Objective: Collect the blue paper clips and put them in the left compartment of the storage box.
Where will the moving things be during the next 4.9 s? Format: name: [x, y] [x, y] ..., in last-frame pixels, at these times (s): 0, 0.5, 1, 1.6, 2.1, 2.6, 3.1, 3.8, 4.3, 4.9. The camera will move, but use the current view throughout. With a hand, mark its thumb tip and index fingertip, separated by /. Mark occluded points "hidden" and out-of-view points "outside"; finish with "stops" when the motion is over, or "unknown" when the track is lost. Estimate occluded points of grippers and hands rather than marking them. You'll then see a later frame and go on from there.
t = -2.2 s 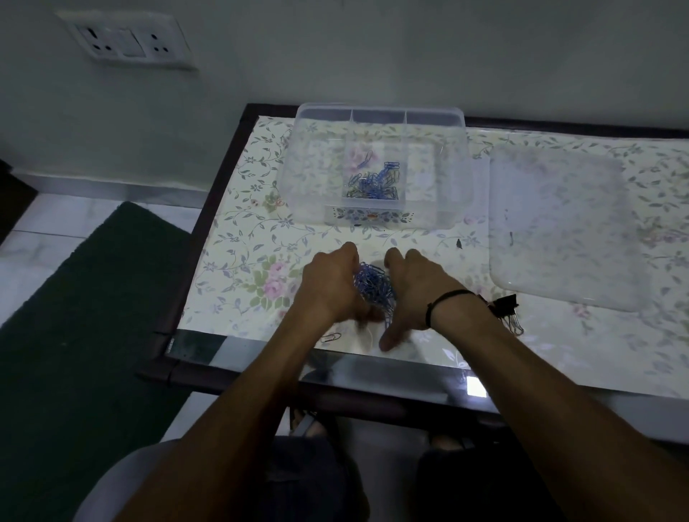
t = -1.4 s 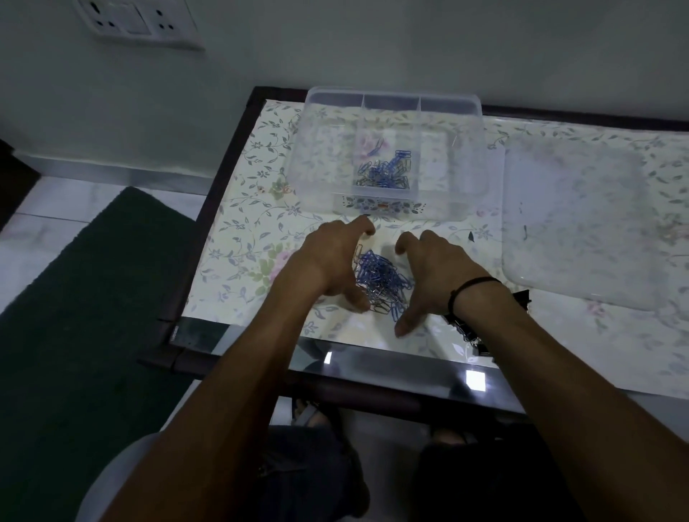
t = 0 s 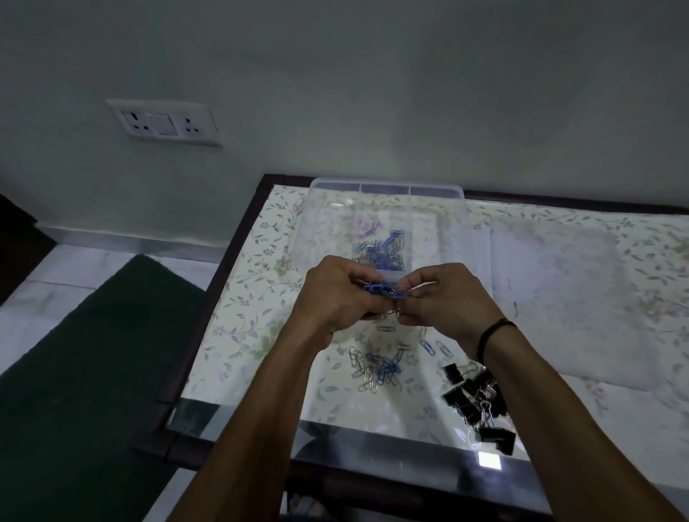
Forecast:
large bunch of blue paper clips: [384, 291] [376, 241] [372, 253] hidden hidden hidden hidden hidden hidden hidden
left hand: [391, 311]/[384, 286] [387, 252]/[377, 239] [356, 241]/[363, 244] [346, 320]/[353, 308] [375, 319]/[395, 300] [355, 321]/[381, 312] [351, 328]/[375, 332] [359, 357]/[389, 344] [366, 420]/[371, 348] [375, 372]/[372, 357]
right hand: [394, 306]/[398, 297] [385, 250]/[383, 244] [391, 252]/[384, 240] [445, 347]/[447, 326] [419, 360]/[405, 347] [429, 330]/[422, 318] [422, 341]/[407, 339] [414, 349]/[396, 334] [387, 426]/[390, 351] [378, 366]/[388, 362]

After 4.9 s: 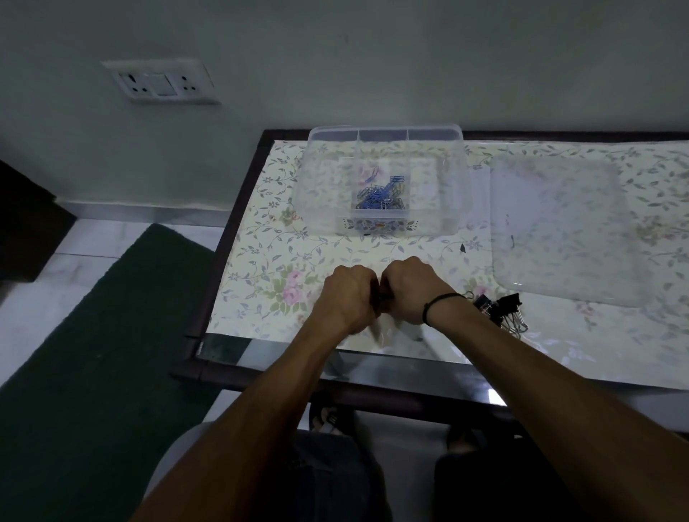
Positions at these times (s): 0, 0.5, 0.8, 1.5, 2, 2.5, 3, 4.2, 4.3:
bunch of blue and silver paper clips: [380, 296] [384, 247] [394, 179] [386, 197] hidden hidden hidden hidden hidden
small bunch of paper clips: hidden [380, 299] [380, 299] [380, 299] [380, 299] [375, 304] [381, 302] [370, 263] [366, 259]
left hand: [378, 303]/[375, 292] [373, 251]/[377, 247] [381, 183]/[387, 181] [370, 198]/[382, 195] [358, 303]/[360, 285] [359, 292]/[357, 293] [369, 300]/[366, 299] [360, 243]/[395, 250] [353, 240]/[383, 244]
right hand: [381, 298]/[389, 295] [385, 253]/[386, 251] [385, 189]/[396, 186] [390, 202]/[384, 197] [392, 325]/[395, 288] [387, 309]/[390, 303] [384, 307]/[388, 291] [374, 248]/[377, 248] [383, 234]/[384, 238]

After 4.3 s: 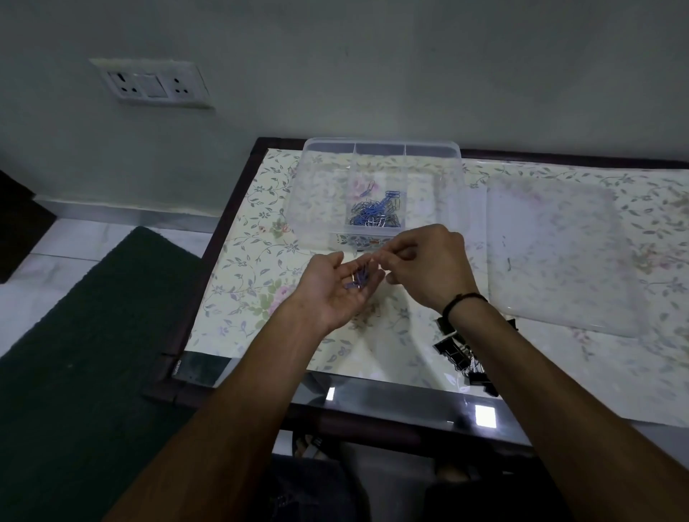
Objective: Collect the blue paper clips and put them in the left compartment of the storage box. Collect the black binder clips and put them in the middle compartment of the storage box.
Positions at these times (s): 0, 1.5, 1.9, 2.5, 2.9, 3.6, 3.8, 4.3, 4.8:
small bunch of paper clips: [358, 278] [367, 215] hidden hidden hidden hidden hidden hidden hidden
bunch of black binder clips: [461, 353] [461, 353] [461, 353] [461, 353] [489, 357] [455, 330] [436, 303] [347, 197] [323, 195]
left hand: [346, 256]/[377, 262] [344, 182]/[376, 206] [340, 170]/[363, 216] [447, 352]/[452, 277] [455, 379]/[461, 318] [442, 337]/[439, 326] [419, 315]/[431, 302] [337, 216]/[355, 204] [308, 206]/[323, 201]
right hand: [378, 253]/[379, 258] [399, 266]/[426, 208] [389, 274]/[425, 211] [489, 387]/[506, 294] [479, 417]/[492, 333] [451, 350]/[450, 321] [433, 319]/[434, 296] [346, 222]/[345, 193] [314, 216]/[315, 205]

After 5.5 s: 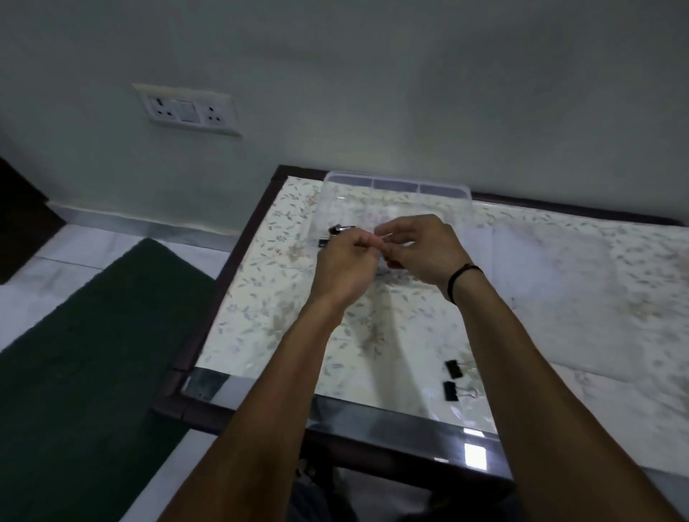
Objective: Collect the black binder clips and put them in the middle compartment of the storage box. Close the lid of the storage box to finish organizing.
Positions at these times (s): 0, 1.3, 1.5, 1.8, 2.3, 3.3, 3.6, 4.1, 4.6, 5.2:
pair of black binder clips: [453, 381] [457, 372] [455, 366] [459, 353] [385, 273] hidden hidden hidden hidden hidden
clear plastic box lid: [564, 298] [564, 298] [564, 298] [564, 298] [564, 298] [564, 298] [564, 298] [557, 291] [645, 164] [432, 217]
left hand: [371, 247]/[387, 245] [449, 386]/[450, 351] [433, 376]/[436, 364] [429, 353]/[436, 347] [372, 262]/[386, 269] [369, 231]/[377, 229] [483, 297]/[486, 303] [535, 312]/[492, 305] [519, 214]/[538, 247] [358, 215]/[353, 202]
right hand: [382, 245]/[377, 236] [460, 369]/[460, 368] [454, 364]/[450, 367] [454, 349]/[461, 361] [398, 336]/[410, 313] [382, 351]/[391, 323] [470, 334]/[474, 333] [581, 325]/[624, 325] outside/[687, 244] [534, 256]/[531, 247]

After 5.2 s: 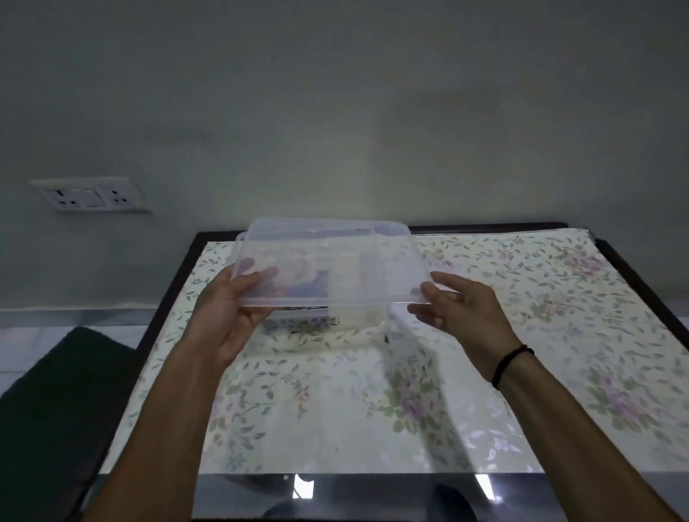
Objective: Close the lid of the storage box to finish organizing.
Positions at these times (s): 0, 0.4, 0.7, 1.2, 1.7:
clear plastic box lid: [332, 265] [295, 274] [295, 273] [301, 270] [301, 268]
left hand: [258, 276]/[256, 262] [231, 298]/[223, 289] [226, 293]/[218, 275] [233, 293]/[218, 274] [232, 294]/[219, 274]
right hand: [424, 287]/[428, 277] [374, 292]/[384, 288] [374, 294]/[385, 287] [376, 294]/[388, 283] [375, 293]/[383, 267]

